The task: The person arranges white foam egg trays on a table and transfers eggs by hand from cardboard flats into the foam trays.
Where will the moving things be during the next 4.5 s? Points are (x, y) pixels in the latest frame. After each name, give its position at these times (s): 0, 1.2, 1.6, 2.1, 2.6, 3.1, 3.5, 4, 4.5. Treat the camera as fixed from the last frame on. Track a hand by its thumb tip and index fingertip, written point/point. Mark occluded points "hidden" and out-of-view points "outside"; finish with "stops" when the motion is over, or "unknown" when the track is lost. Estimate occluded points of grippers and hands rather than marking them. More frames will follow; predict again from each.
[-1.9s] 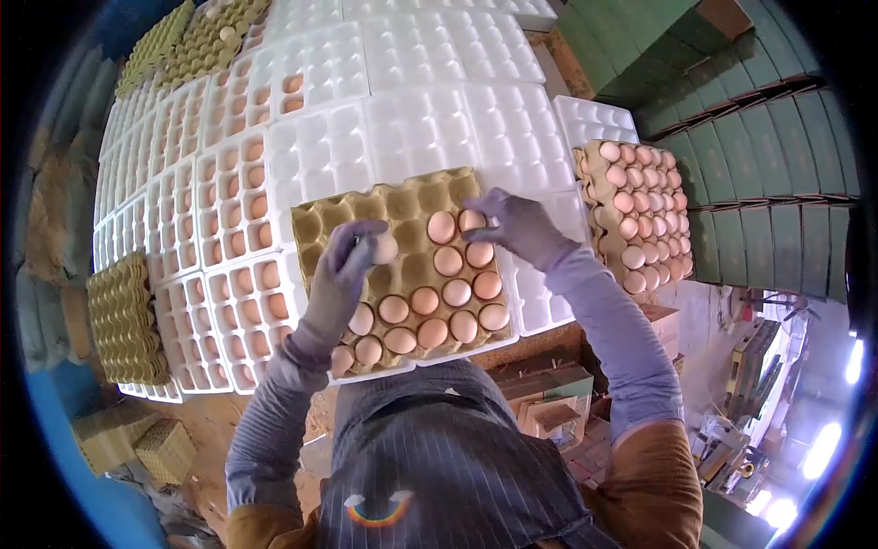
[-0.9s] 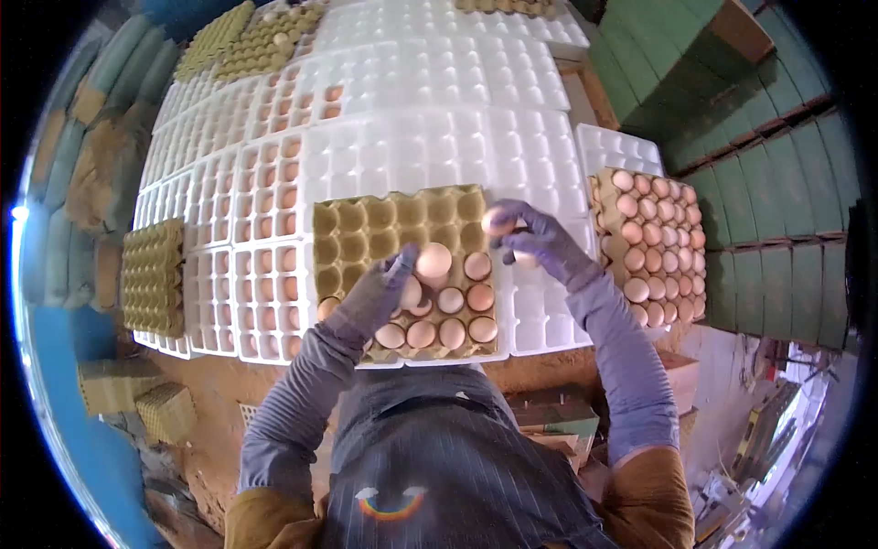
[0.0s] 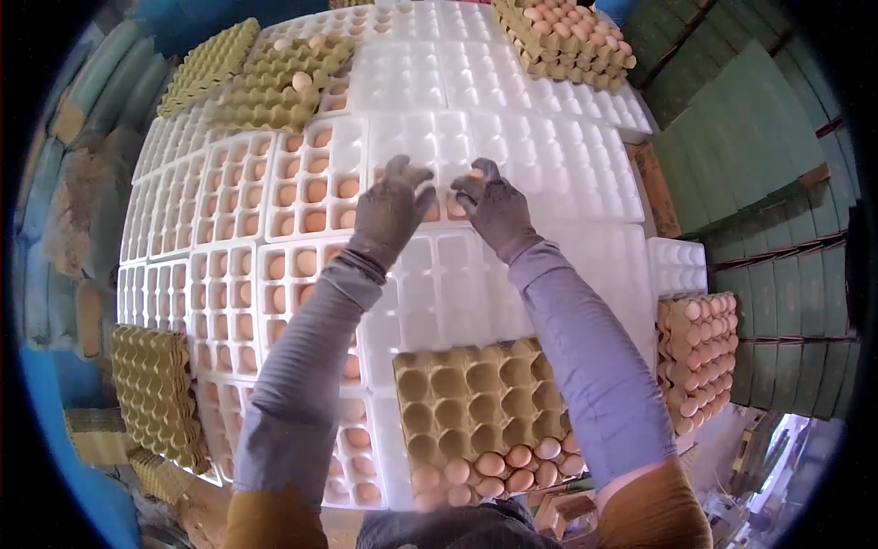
cardboard egg flat: (483, 419) (483, 419) (483, 419) (483, 419) (483, 419) (483, 419) (483, 419) (490, 415) (706, 366)
handful of brown eggs: hidden (414, 466) (407, 460) (432, 457) (467, 444) (377, 301) (406, 296) (398, 304) hidden
handful of brown eggs: hidden (569, 437) (587, 431) (548, 442) (551, 419) (441, 286) (438, 271) (438, 271) hidden
left hand: (432, 199)/(424, 175) (441, 486)/(445, 459) (419, 488)/(410, 464) (464, 485)/(450, 463) (482, 474)/(476, 449) (389, 329)/(378, 296) (425, 307)/(413, 269) (418, 471)/(405, 448) (688, 408)/(676, 380)
right hand: (461, 202)/(461, 184) (571, 452)/(569, 431) (583, 446)/(579, 433) (547, 479)/(538, 462) (551, 458)/(558, 428) (431, 304)/(422, 277) (433, 246)/(422, 215) (570, 435)/(571, 411) (745, 379)/(739, 365)

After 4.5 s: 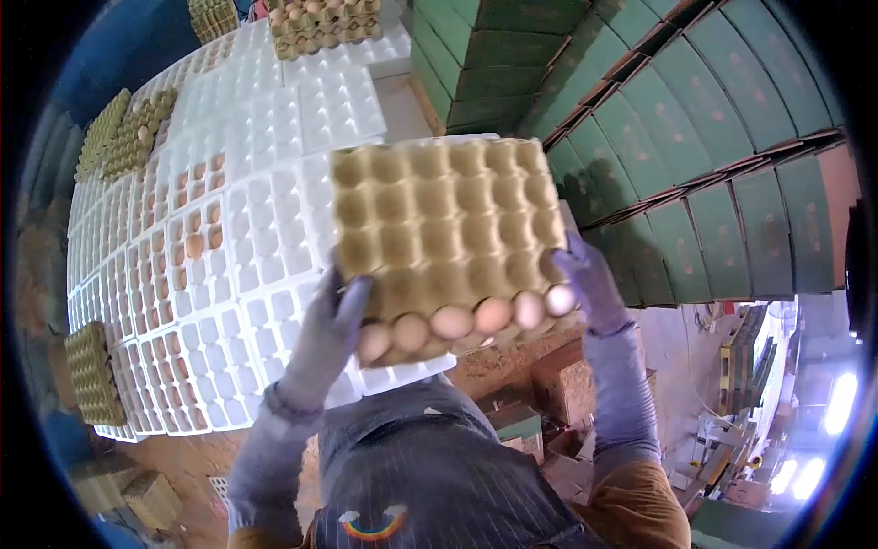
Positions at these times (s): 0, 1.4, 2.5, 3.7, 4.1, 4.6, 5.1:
cardboard egg flat: (450, 244) (504, 235) (508, 227) (508, 227) (508, 227) (508, 228) (261, 296)
handful of brown eggs: (410, 332) (410, 332) (527, 272) (182, 299) (179, 334) hidden hidden
handful of brown eggs: (528, 309) (528, 309) (555, 265) (195, 269) (205, 324) hidden hidden
left hand: (357, 285)/(347, 257) (435, 317)/(436, 270) (565, 285)/(545, 265) (199, 304)/(191, 282) (193, 335)/(181, 310) (322, 327)/(298, 287) (209, 373)/(173, 337)
right hand: (553, 253)/(537, 238) (594, 281)/(596, 242) (558, 288)/(550, 262) (201, 274)/(195, 258) (213, 343)/(194, 313) (448, 306)/(462, 258) (362, 403)/(322, 400)

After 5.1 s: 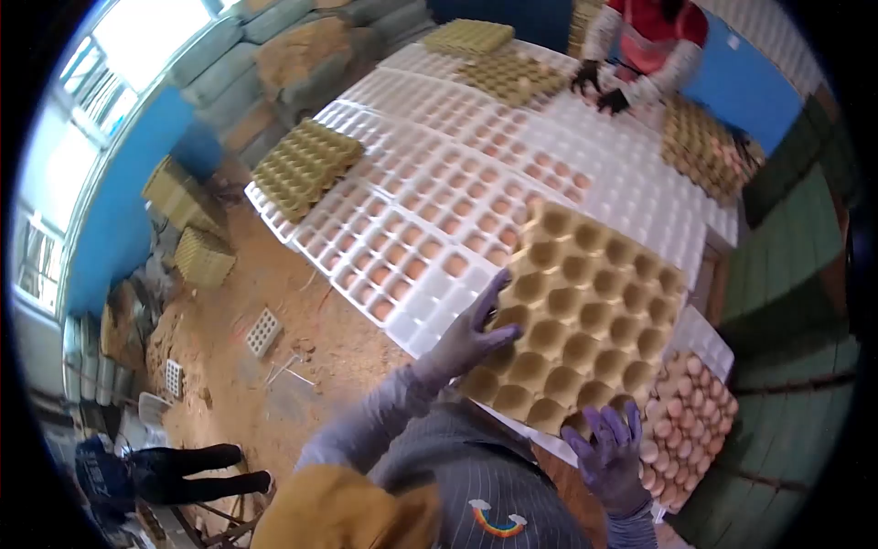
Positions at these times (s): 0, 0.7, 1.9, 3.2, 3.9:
cardboard egg flat: (579, 323) (309, 164) (351, 207) stops
stack of empty cardboard flats: (307, 169) (305, 169) (353, 213) stops
handful of brown eggs: hidden hidden (706, 369) (668, 394) (425, 273)
handful of brown eggs: hidden hidden (669, 457) (700, 413) (498, 290)
left hand: (513, 332)/(501, 272) (281, 186)/(273, 185) (698, 373)/(706, 360) (672, 404)/(673, 388) (436, 295)/(433, 271)
right hand: (578, 451)/(571, 430) (412, 337)/(407, 297) (658, 461)/(668, 447) (690, 426)/(698, 410) (493, 308)/(499, 283)

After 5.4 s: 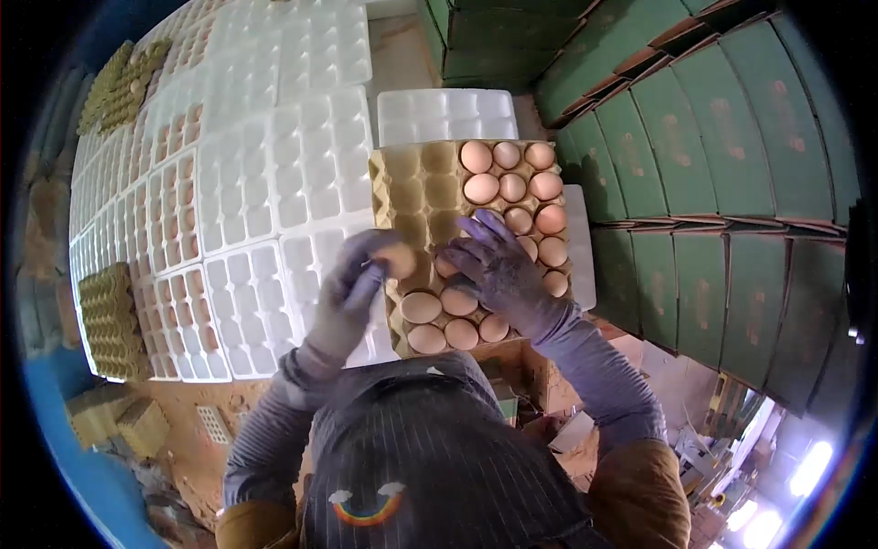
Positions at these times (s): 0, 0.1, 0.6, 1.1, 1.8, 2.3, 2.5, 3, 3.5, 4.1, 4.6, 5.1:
handful of brown eggs: (394, 261) (376, 278) (394, 305) (406, 348) (176, 378) (220, 364) hidden hidden hidden hidden hidden hidden
handful of brown eggs: (456, 261) (460, 255) (479, 287) (469, 321) (196, 364) (254, 365) hidden hidden hidden hidden hidden hidden
handful of brown eggs: hidden hidden hidden hidden hidden hidden hidden (464, 178) (495, 155) (490, 175) (515, 166) (368, 377)
handful of brown eggs: (523, 155) (523, 155) (523, 155) (523, 155) (523, 155) (523, 155) (523, 155) (523, 155) (521, 151) (579, 167) (586, 192) (395, 286)
left hand: (390, 272)/(394, 241) (403, 293)/(396, 256) (403, 336)/(414, 299) (404, 369)/(386, 335) (188, 381)/(177, 366) (235, 364)/(224, 347) (229, 362)/(213, 348) (199, 359)/(187, 353) (481, 164)/(486, 132) (492, 191)/(483, 160) (516, 193)/(519, 164) (365, 385)/(370, 356)
right hand: (458, 272)/(447, 241) (469, 261)/(455, 231) (490, 301)/(474, 276) (466, 350)/(453, 306) (192, 365)/(178, 351) (250, 366)/(242, 353) (257, 378)/(251, 359) (398, 409)/(381, 373) (519, 149)/(512, 123) (551, 178)/(559, 153) (593, 179)/(580, 171) (395, 321)/(383, 279)

